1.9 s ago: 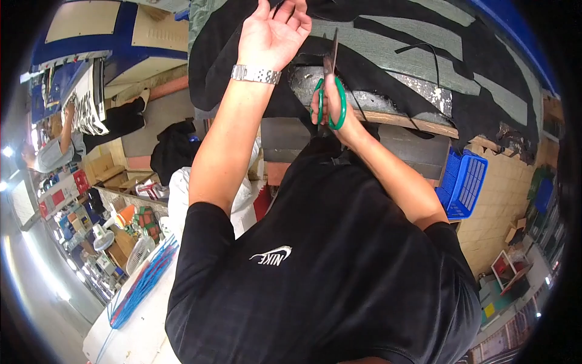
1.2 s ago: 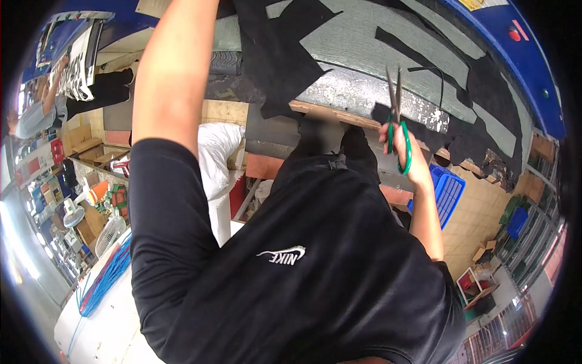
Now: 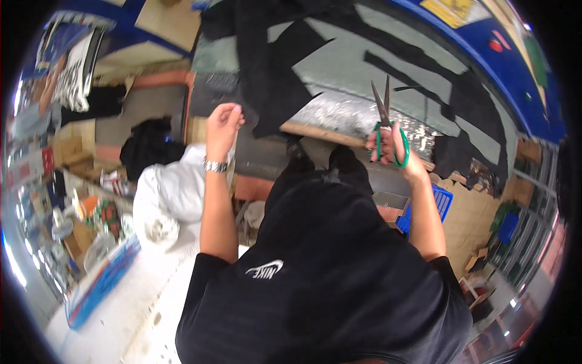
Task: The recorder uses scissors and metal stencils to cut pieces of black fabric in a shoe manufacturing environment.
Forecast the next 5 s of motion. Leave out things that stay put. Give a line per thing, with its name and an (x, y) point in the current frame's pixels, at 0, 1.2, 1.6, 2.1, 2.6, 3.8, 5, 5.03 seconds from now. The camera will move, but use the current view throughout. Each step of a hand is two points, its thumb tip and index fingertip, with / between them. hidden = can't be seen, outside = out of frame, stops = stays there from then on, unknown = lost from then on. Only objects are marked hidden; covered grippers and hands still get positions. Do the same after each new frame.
green-handled scissors: (387, 126) (439, 79) (449, 115) (423, 169) (484, 219) (452, 251) (459, 195) (460, 192)
jagged black fabric offcut: (271, 64) (286, 11) (279, 41) (274, 40) (486, 247) (425, 207) stops
bunch of black fabric scrap strips: (455, 155) (455, 155) (455, 155) (455, 155) (455, 155) (455, 155) (439, 148) (439, 149)
left hand: (239, 108)/(239, 108) (372, 33)/(373, 29) (245, 23)/(219, 19) (254, 64)/(247, 53) (478, 251)/(495, 238) (454, 179)/(453, 169) (437, 113)/(433, 98) (435, 113)/(431, 98)
right hand: (396, 121)/(371, 140) (445, 75)/(428, 94) (444, 114)/(435, 132) (413, 171)/(408, 180) (465, 251)/(480, 221) (447, 247)/(446, 253) (453, 197)/(454, 198) (455, 196)/(456, 197)

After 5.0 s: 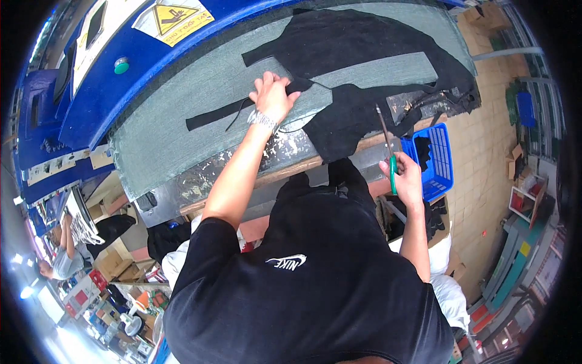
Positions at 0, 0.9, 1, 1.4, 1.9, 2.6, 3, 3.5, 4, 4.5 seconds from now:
green-handled scissors: (390, 153) (306, 90) (306, 93) (377, 89) (421, 71) (413, 51) (410, 47) (448, 71) (503, 183) (435, 128)
tapered black fabric piece: (341, 41) (341, 41) (341, 41) (341, 41) (341, 41) (324, 47) (301, 54) (389, 54) (481, 170) (428, 165)
bunch of black fabric scrap strips: (341, 120) (338, 133) (337, 133) (335, 133) (365, 124) (365, 124) (365, 124) (365, 124) (392, 120) (351, 115)
left hand: (298, 96)/(286, 85) (268, 107)/(267, 116) (265, 110)/(264, 118) (253, 123)/(245, 122) (367, 78)/(363, 53) (346, 71)/(350, 60) (349, 68)/(352, 59) (455, 76)/(459, 73) (394, 109)/(392, 93) (320, 141)/(316, 127)
right hand: (381, 164)/(389, 160) (304, 82)/(329, 108) (303, 94)/(329, 107) (384, 88)/(371, 113) (429, 60)/(405, 78) (414, 39)/(401, 61) (406, 37)/(400, 59) (426, 86)/(432, 66) (491, 174)/(493, 183) (425, 122)/(429, 122)

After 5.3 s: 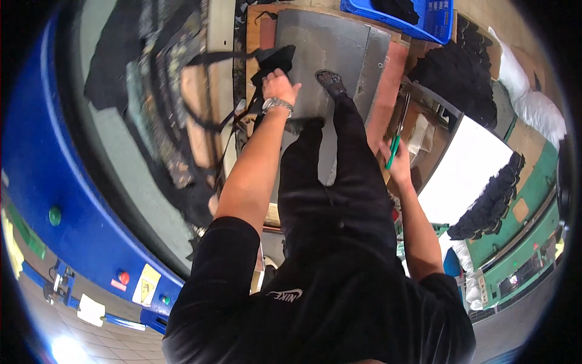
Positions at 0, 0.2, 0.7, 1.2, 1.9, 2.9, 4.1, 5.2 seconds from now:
green-handled scissors: (397, 135) (392, 133) (369, 70) (239, 129) (92, 274) (205, 128) (161, 119) (195, 161)
large black fabric sheet: (273, 64) (271, 70) (260, 143) (165, 323) (193, 280) (204, 185) (193, 212) (194, 234)
left hand: (298, 87)/(280, 74) (276, 86)/(271, 81) (153, 255)/(136, 217) outside (224, 297)/(218, 293) (245, 263)/(239, 263) (215, 266)/(216, 265) (204, 266)/(204, 259)
right hand: (380, 143)/(387, 147) (379, 142)/(387, 144) (351, 99)/(358, 81) (247, 169)/(233, 139) (101, 273)/(83, 271) (218, 124)/(205, 115) (172, 133)/(173, 113) (213, 165)/(205, 160)

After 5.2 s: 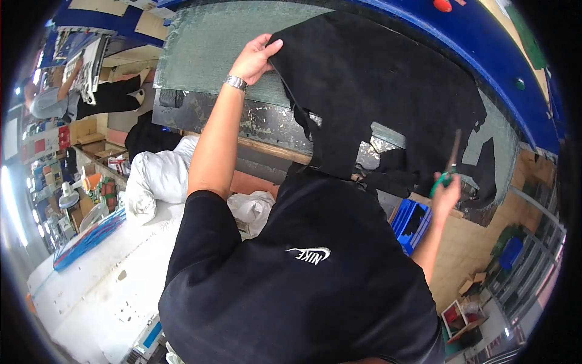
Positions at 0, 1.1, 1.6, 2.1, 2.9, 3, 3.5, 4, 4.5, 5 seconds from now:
green-handled scissors: (448, 171) (343, 123) (415, 173) (339, 137) (274, 81) (277, 80) (422, 159) (415, 205) (379, 176) (370, 149)
large black fabric sheet: (373, 86) (360, 76) (376, 82) (380, 80) (354, 81) (357, 79) (383, 90) (404, 80) (421, 76) (421, 74)
left hand: (285, 46)/(284, 46) outside (325, 76)/(330, 62) (321, 45)/(318, 40) (247, 69)/(239, 52) (241, 71)/(233, 55) (336, 109)/(352, 85) (392, 24)/(386, 19) outside outside
right hand: (438, 174)/(447, 178) (337, 146)/(365, 143) (410, 177)/(402, 182) (328, 149)/(331, 149) (273, 75)/(273, 106) (267, 82)/(278, 106) (411, 157)/(404, 169) (405, 199)/(401, 209) (372, 199)/(394, 177) (364, 171)/(386, 152)

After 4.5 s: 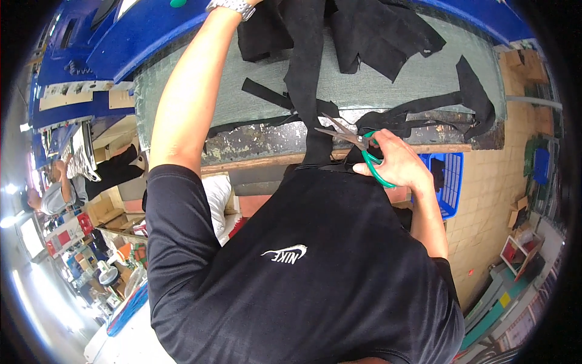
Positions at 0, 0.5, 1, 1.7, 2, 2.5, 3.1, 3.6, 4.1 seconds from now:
green-handled scissors: (360, 144) (341, 123) (358, 122) (476, 85) (532, 218) (503, 243) (509, 78) hidden hidden
large black fabric sheet: (346, 32) (339, 30) (319, 14) outside (505, 142) (487, 212) (473, 173) stops
bunch of black fabric scrap strips: (382, 123) (382, 123) (382, 123) (382, 123) (382, 123) (382, 123) (361, 134) (368, 134) (375, 133)
right hand: (361, 169)/(376, 139) (342, 146)/(359, 119) (356, 145)/(370, 120) (394, 83)/(432, 52) (521, 165)/(539, 170) (499, 232)/(500, 240) (505, 86)/(512, 82) unknown

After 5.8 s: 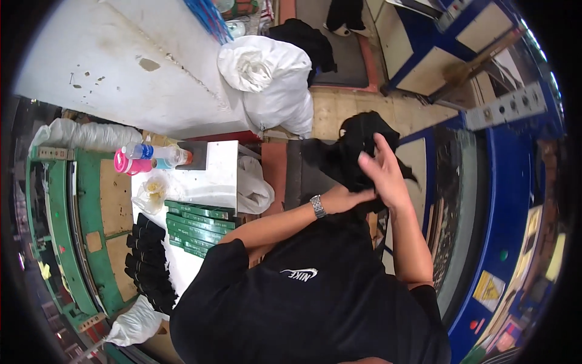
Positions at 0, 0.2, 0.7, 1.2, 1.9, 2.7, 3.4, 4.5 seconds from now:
bunch of black fabric scrap strips: (359, 150) (324, 78) (287, 24) outside (235, 12) hidden hidden hidden
white woven sack: (268, 82) (268, 82) (268, 82) (269, 82) (239, 89) (262, 66) (279, 65) hidden
left hand: (367, 203)/(374, 175) (351, 132)/(354, 121) (271, 83)/(269, 92) (254, 80)/(253, 83) (210, 69)/(220, 65) (236, 82)/(240, 78) (268, 25)/(256, 18) (382, 281)/(380, 280)
right hand: (363, 159)/(372, 137) (345, 157)/(351, 104) (331, 83)/(319, 73) (337, 47)/(330, 37) (277, 28)/(273, 33) (242, 46)/(236, 51) (287, 24)/(285, 18) (314, 310)/(309, 309)

